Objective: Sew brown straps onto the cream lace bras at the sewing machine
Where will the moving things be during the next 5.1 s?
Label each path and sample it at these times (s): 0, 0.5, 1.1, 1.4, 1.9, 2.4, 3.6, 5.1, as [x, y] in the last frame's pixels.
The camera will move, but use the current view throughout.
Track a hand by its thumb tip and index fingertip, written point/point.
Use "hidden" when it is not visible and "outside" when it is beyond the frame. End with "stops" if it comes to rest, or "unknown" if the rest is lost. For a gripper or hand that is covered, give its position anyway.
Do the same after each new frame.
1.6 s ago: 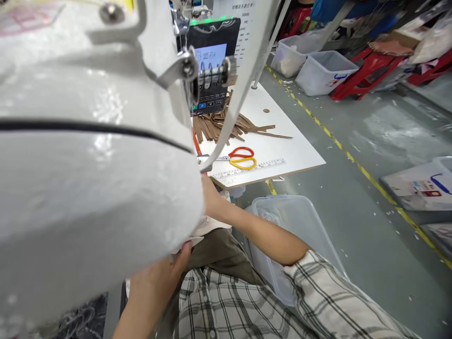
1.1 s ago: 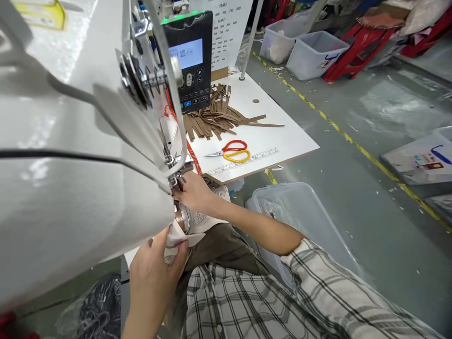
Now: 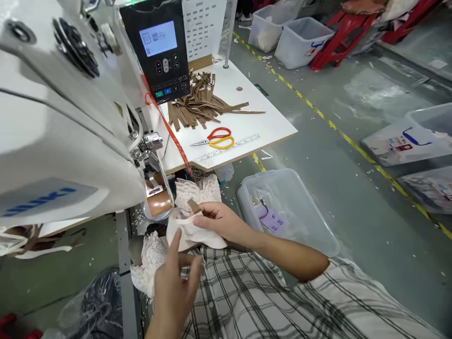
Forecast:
scissors with red and yellow handles: [215, 139] [215, 139] [215, 139] [215, 139] [213, 144] [217, 227] [191, 240] [206, 131]
cream lace bra with brown straps: [196, 213] [186, 209] [175, 212] [185, 206] [181, 214] [175, 219] [165, 226] [188, 218]
left hand: [196, 256]/[180, 229] [177, 232]/[181, 247] [167, 237]/[176, 243] [172, 232]/[174, 244] [156, 231]/[163, 243] [156, 235]/[166, 242] [150, 242]/[155, 248] [169, 255]/[187, 219]
right hand: [191, 221]/[188, 223] [180, 232]/[181, 233] [175, 232]/[169, 226] [176, 237]/[175, 236] [215, 146]/[208, 139] [216, 240]/[202, 226] [183, 254]/[172, 237] [185, 205]/[188, 210]

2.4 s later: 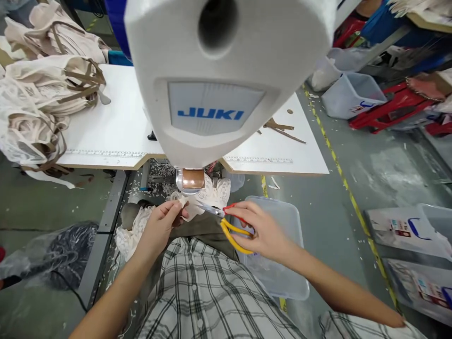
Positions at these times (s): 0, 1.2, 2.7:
scissors with red and yellow handles: [227, 222] [198, 223] [253, 132]
cream lace bra with brown straps: [203, 197] [189, 199] [220, 200]
left hand: [182, 202]/[186, 213] [171, 207]/[172, 215] [202, 223]/[214, 201]
right hand: [233, 232]/[224, 214] [197, 230]/[192, 211] [223, 187]/[219, 194]

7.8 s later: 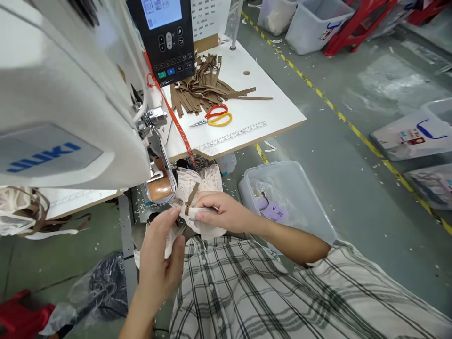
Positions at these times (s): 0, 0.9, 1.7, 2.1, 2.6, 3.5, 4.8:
cream lace bra with brown straps: [194, 200] [190, 201] [217, 194] [200, 191] stops
cream lace bra with brown straps: hidden [138, 254] [138, 254] [143, 254] [122, 285] [197, 238] [162, 264]
left hand: [180, 236]/[180, 212] [183, 239]/[188, 246] [153, 214]/[153, 203] [149, 233]/[144, 226] [143, 276]/[149, 292] [189, 240]/[190, 250] [179, 232]/[184, 233]
right hand: [194, 217]/[196, 220] [196, 235]/[195, 234] [349, 144]/[316, 158] [243, 178]/[247, 171] [161, 278]/[160, 259] [226, 174]/[228, 177] [187, 224]/[190, 227]

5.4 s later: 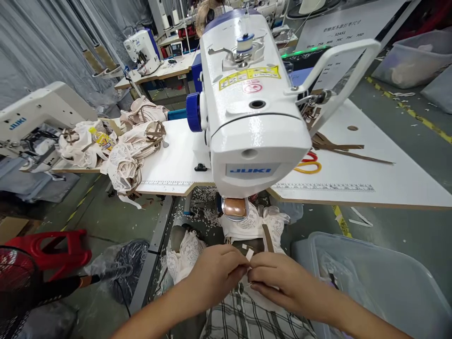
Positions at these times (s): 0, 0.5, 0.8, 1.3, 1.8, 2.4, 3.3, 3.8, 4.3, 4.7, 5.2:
cream lace bra with brown straps: [249, 273] [259, 285] [258, 276] [270, 259] [275, 256] [274, 256] [270, 226] [259, 222] [268, 208] [269, 203] [272, 203]
left hand: [243, 267]/[252, 269] [243, 257]/[247, 256] [246, 247]/[249, 252] [243, 240]/[249, 242] [252, 246]/[259, 245] [256, 243]/[257, 244] [229, 218]/[242, 208] [224, 215]/[238, 210] [236, 213]/[239, 202] stops
right hand: [254, 282]/[254, 290] [250, 265]/[251, 276] [252, 261]/[244, 263] [259, 243]/[252, 245] [265, 242]/[267, 252] [264, 246]/[260, 250] [249, 205]/[258, 213] [253, 213]/[246, 203] [254, 199]/[244, 190] [251, 193]/[239, 187] [253, 193]/[241, 186]

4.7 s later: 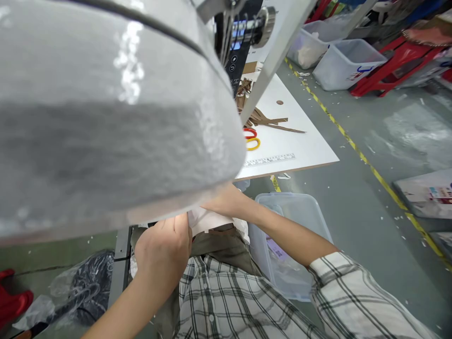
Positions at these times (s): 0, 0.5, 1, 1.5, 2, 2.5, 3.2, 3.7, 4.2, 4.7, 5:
scissors with red and yellow handles: [250, 140] [250, 140] [250, 140] [250, 140] [250, 140] [250, 140] [250, 140] [245, 166] [207, 267] [207, 276] [193, 278]
cream lace bra with brown straps: [208, 220] [211, 220] [204, 222] [201, 250] [164, 288] [180, 266] [195, 259] [198, 264] [190, 266] [186, 267] [183, 266]
left hand: [181, 222]/[186, 208] [180, 223]/[186, 209] [175, 223]/[179, 211] [180, 254]/[185, 233] [136, 269]/[143, 265] [160, 245]/[166, 242] [175, 242]/[180, 245] [169, 248]/[178, 249] [175, 250]/[182, 250] [168, 249]/[171, 261] [170, 249]/[175, 251]
right hand: [195, 195]/[181, 191] [196, 195]/[182, 189] [197, 199]/[185, 185] [205, 241]/[208, 245] [145, 253]/[145, 249] [174, 255]/[173, 251] [191, 233]/[189, 233] [244, 165]/[242, 157] [212, 269]/[204, 249] [217, 276]/[207, 253] [203, 272]/[195, 251]

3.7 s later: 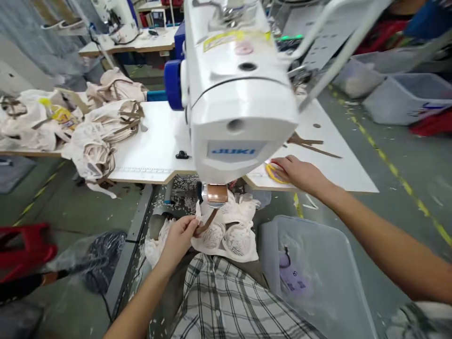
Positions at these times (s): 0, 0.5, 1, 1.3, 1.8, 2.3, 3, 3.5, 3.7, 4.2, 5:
scissors with red and yellow handles: [274, 171] [230, 237] [230, 243] [220, 240] [237, 237] [264, 170] [279, 158] [279, 158] [279, 158] [279, 158] hidden
cream lace bra with brown straps: [220, 237] [215, 236] [211, 235] [208, 235] [212, 233] [210, 239] [241, 234] [236, 202] [236, 200] [237, 200] [232, 201]
left hand: [200, 218]/[204, 224] [205, 220]/[208, 224] [200, 217]/[198, 229] [201, 219]/[202, 224] [193, 214]/[195, 218] [190, 213]/[194, 215] [227, 209]/[226, 228] [216, 200]/[217, 191] [215, 198]/[216, 190] [215, 198]/[216, 191] [211, 197]/[212, 193]
right hand: [273, 171]/[272, 164] [230, 247]/[226, 229] [233, 255]/[228, 233] [222, 248]/[218, 229] [239, 241]/[233, 229] [263, 171]/[263, 165] [239, 204]/[236, 210] [227, 173]/[225, 171] [227, 171]/[229, 173] [227, 170]/[229, 173] [225, 169]/[222, 171]

